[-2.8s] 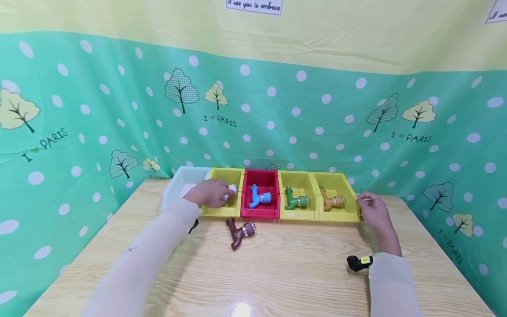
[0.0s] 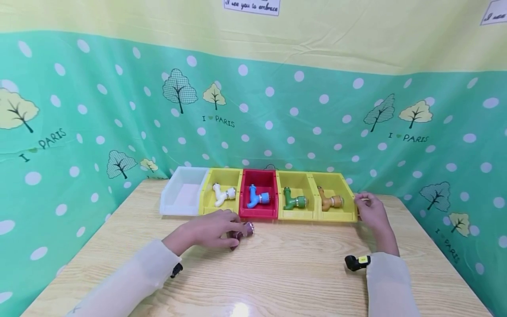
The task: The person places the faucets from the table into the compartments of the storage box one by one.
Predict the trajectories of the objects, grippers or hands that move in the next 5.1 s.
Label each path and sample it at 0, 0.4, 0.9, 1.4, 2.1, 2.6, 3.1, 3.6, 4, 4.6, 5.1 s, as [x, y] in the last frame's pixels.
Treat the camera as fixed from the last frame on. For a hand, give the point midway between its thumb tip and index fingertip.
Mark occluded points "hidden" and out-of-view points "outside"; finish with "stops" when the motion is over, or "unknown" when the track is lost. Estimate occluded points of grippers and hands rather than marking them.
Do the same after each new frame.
dark brown plastic faucet: [239, 232] [239, 232] [239, 233] [239, 235] [229, 221] [209, 203] [189, 190] [185, 189] [186, 188] [187, 191] [189, 192]
left hand: [239, 240] [238, 248] [237, 251] [236, 254] [222, 238] [203, 219] [183, 204] [179, 200] [183, 199] [188, 200] [189, 202]

